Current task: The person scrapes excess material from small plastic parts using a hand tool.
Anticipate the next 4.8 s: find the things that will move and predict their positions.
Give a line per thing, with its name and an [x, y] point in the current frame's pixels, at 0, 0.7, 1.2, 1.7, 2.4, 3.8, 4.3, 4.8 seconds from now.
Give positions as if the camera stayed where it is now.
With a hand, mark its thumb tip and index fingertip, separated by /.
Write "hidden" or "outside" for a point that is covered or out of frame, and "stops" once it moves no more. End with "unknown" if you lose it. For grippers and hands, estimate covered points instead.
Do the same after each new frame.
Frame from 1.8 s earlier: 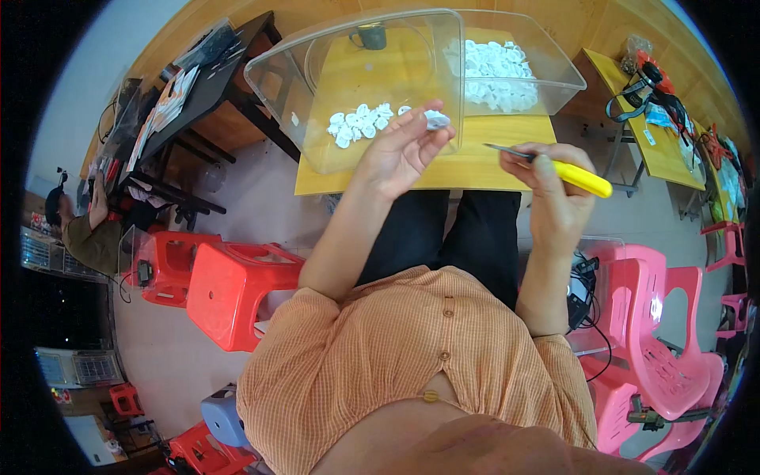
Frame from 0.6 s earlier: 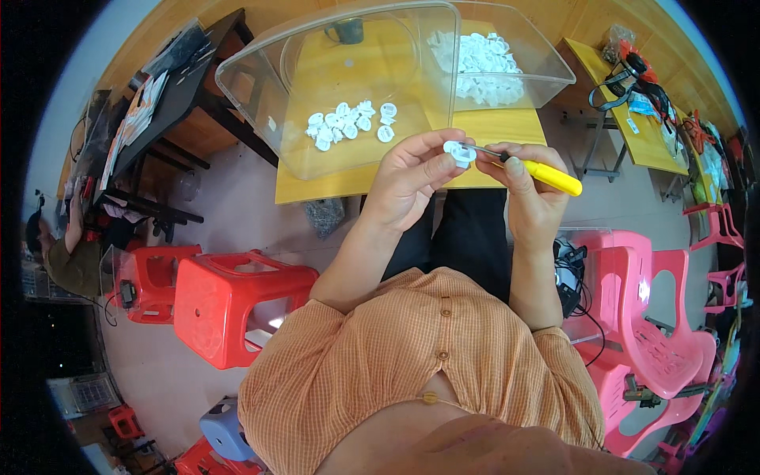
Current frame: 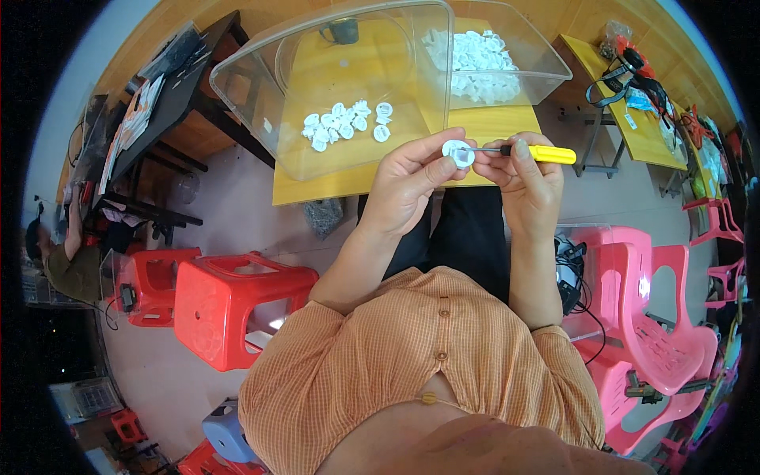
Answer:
yellow-handled scraping tool: [528, 152] [531, 155] [528, 157] [530, 158] [531, 168] [527, 179] [528, 182] [523, 174]
right hand: [522, 146]/[512, 139] [523, 151]/[516, 141] [520, 153]/[514, 143] [522, 156]/[515, 145] [520, 164]/[514, 155] [508, 178]/[511, 164] [508, 182]/[514, 167] [509, 174]/[509, 159]

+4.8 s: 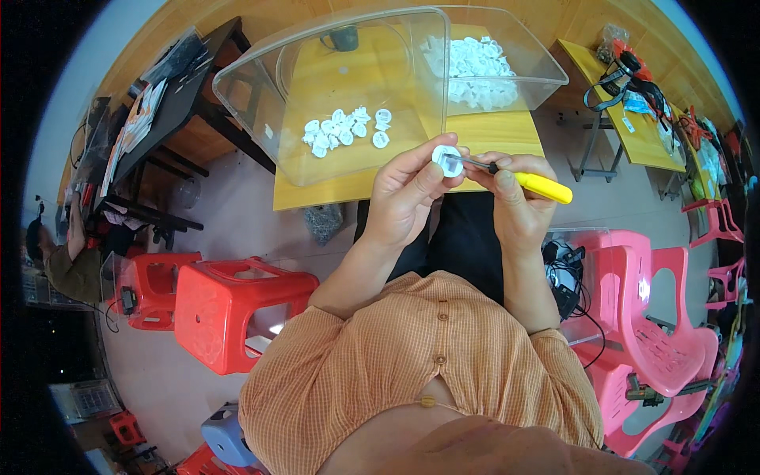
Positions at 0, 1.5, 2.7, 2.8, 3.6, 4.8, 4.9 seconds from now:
yellow-handled scraping tool: [518, 178] [526, 187] [516, 185] [515, 185] [506, 191] [506, 194] [501, 197]
left hand: [434, 167]/[446, 137] [449, 173]/[455, 140] [455, 176]/[462, 145] [454, 174]/[461, 144] [440, 167]/[442, 135] unknown
right hand: [503, 178]/[504, 163] [504, 186]/[506, 175] [494, 185]/[498, 177] [494, 184]/[498, 176] [482, 184]/[491, 175] [480, 188]/[491, 181] [477, 189]/[489, 183]

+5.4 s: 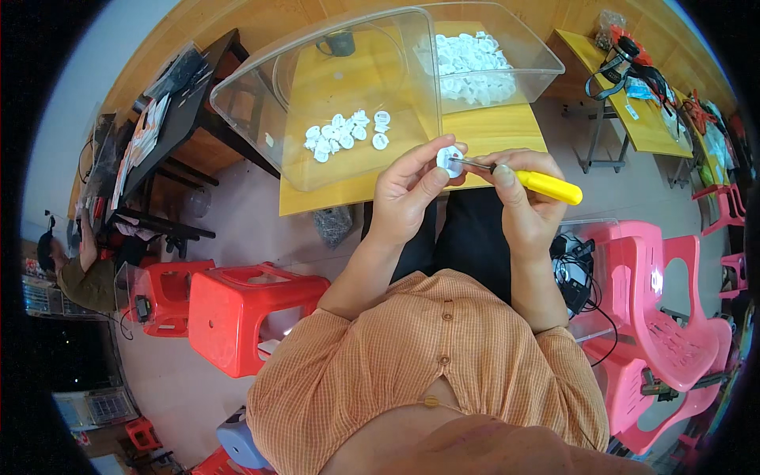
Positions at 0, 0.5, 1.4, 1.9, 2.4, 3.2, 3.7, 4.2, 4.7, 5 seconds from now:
yellow-handled scraping tool: [521, 177] [518, 168] [514, 163] [519, 156] [513, 168] [510, 165] [553, 152] [642, 177] [667, 199] [660, 196]
left hand: [443, 171]/[447, 137] [441, 170]/[456, 148] [431, 164]/[449, 145] [438, 170]/[455, 152] [429, 156]/[441, 138] [433, 160]/[442, 140] [427, 156]/[439, 140] [520, 85]/[505, 56] [461, 174]/[462, 163] [398, 146]/[381, 120]
right hand: [500, 175]/[506, 164] [500, 164]/[500, 157] [495, 160]/[497, 155] [505, 155]/[500, 152] [493, 168]/[499, 156] [488, 165]/[493, 157] [546, 145]/[539, 139] [647, 176]/[642, 161] [673, 199]/[667, 183] [666, 195]/[660, 178]

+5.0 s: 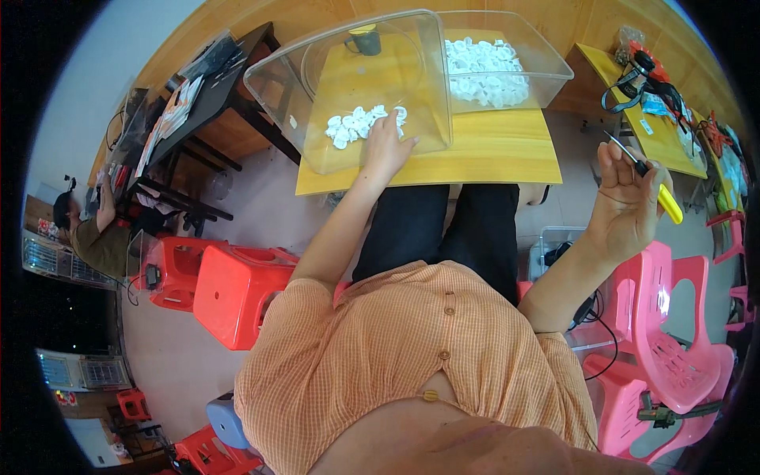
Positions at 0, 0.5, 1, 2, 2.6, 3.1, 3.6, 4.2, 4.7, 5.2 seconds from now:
yellow-handled scraping tool: [653, 182] [604, 162] [505, 176] [507, 154] [511, 173] [497, 181] [503, 170] [505, 167] [503, 173] [504, 177]
small round white plastic part: [398, 132] [403, 134] [425, 157] [447, 160] [425, 165] [415, 166] [415, 168] [418, 172] stops
left hand: [412, 138]/[398, 114] [399, 124]/[407, 117] [417, 159]/[434, 134] [448, 172]/[455, 142] [425, 179]/[434, 138] [406, 171]/[423, 140] [408, 170]/[425, 143] [409, 172]/[431, 146] [412, 174]/[427, 144] [418, 178]/[431, 147]
right hand: [659, 181]/[651, 164] [605, 154]/[595, 142] [483, 173]/[483, 163] [496, 151]/[494, 142] [496, 173]/[499, 159] [481, 181]/[486, 165] [493, 168]/[492, 153] [501, 163]/[493, 154] [494, 171]/[489, 161] [496, 173]/[490, 164]

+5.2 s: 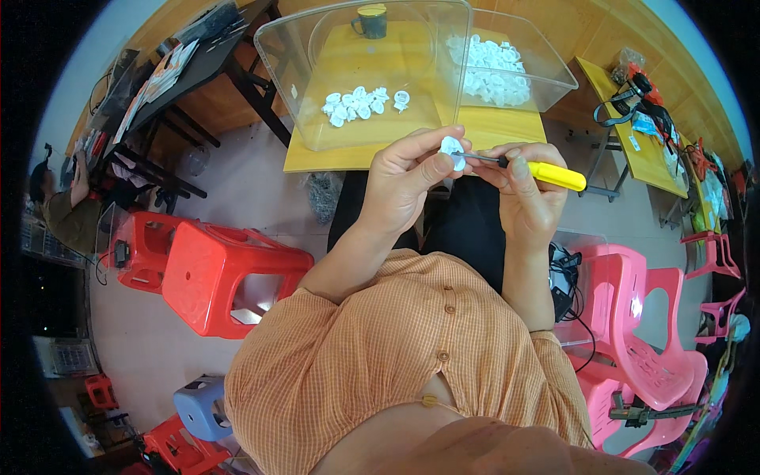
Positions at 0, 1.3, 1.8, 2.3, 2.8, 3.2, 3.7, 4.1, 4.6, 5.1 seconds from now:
yellow-handled scraping tool: [528, 167] [535, 168] [532, 167] [530, 167] [530, 170] [529, 169] [526, 177] [519, 183] [558, 363] [562, 360]
left hand: [444, 158]/[456, 129] [438, 151]/[453, 126] [437, 149]/[454, 125] [437, 153]/[456, 127] [432, 152]/[453, 127] [439, 155]/[459, 129] [439, 158]/[457, 128] [449, 164]/[462, 134] [437, 144]/[454, 125] unknown
right hand: [522, 163]/[515, 154] [526, 162]/[522, 153] [520, 161]/[518, 150] [521, 163]/[518, 152] [518, 165]/[518, 154] [516, 165]/[516, 155] [508, 171]/[512, 159] [499, 179]/[504, 171] [528, 397]/[565, 406] [538, 400]/[576, 411]

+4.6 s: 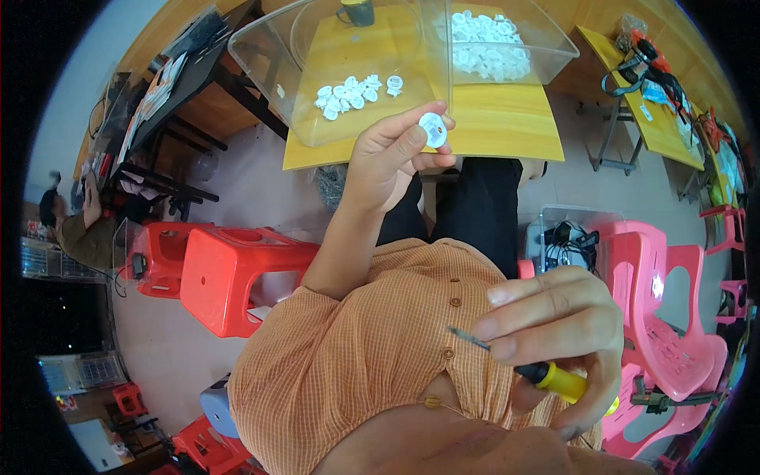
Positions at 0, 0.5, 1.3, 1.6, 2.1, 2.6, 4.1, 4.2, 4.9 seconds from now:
yellow-handled scraping tool: [549, 376] [553, 374] [518, 169] [514, 169] [532, 144] [509, 150] [529, 144] [529, 145] [511, 162]
small round white plastic part: [432, 129] [434, 137] [438, 150] [441, 152] [427, 130] [429, 131] [428, 119] [429, 118] [437, 131]
right hand: [516, 410]/[548, 431] [524, 415]/[558, 440] [490, 172]/[502, 155] [487, 167]/[495, 159] [514, 142]/[517, 130] [488, 148]/[490, 136] [513, 139]/[512, 130] [512, 140]/[512, 130] [486, 160]/[494, 149]

